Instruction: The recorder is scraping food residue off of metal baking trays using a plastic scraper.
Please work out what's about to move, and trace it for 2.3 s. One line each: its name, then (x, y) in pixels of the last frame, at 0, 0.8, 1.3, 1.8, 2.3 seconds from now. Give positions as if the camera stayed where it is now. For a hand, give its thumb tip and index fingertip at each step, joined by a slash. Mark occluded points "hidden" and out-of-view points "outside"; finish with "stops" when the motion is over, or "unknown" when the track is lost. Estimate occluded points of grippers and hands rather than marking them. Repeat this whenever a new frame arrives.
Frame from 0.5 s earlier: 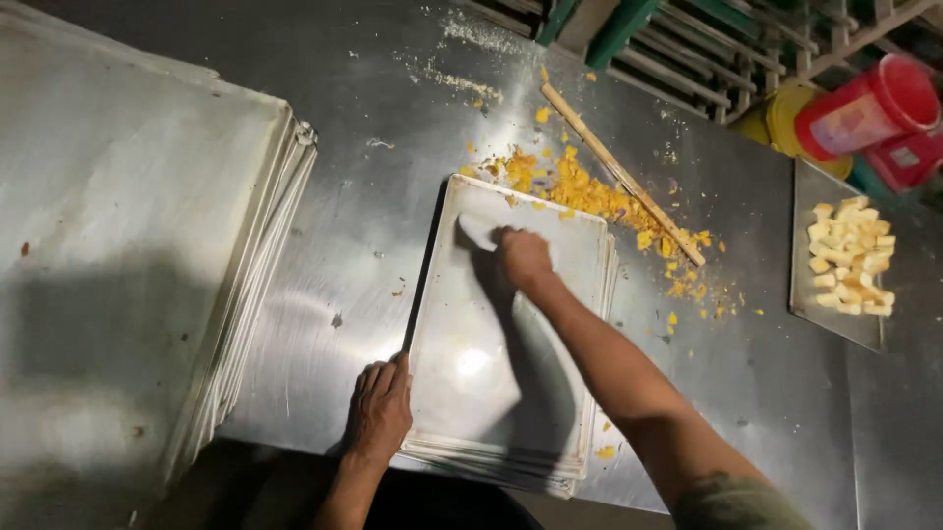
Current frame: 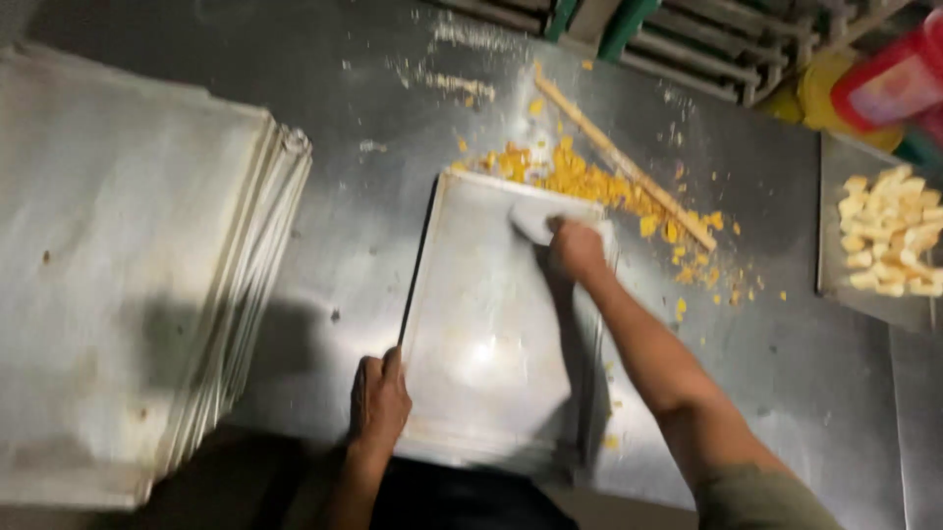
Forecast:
white plastic scraper: (536, 222) (713, 261) (721, 360) (506, 444) (480, 443)
metal baking tray: (498, 317) (792, 299) (315, 196) (74, 311) (74, 311)
left hand: (405, 363)/(398, 344) (722, 289)/(722, 285) (187, 273)/(166, 257) unknown
right hand: (562, 228)/(553, 212) (707, 274)/(714, 262) (712, 381)/(717, 366) (507, 476)/(494, 437) (470, 460)/(456, 419)

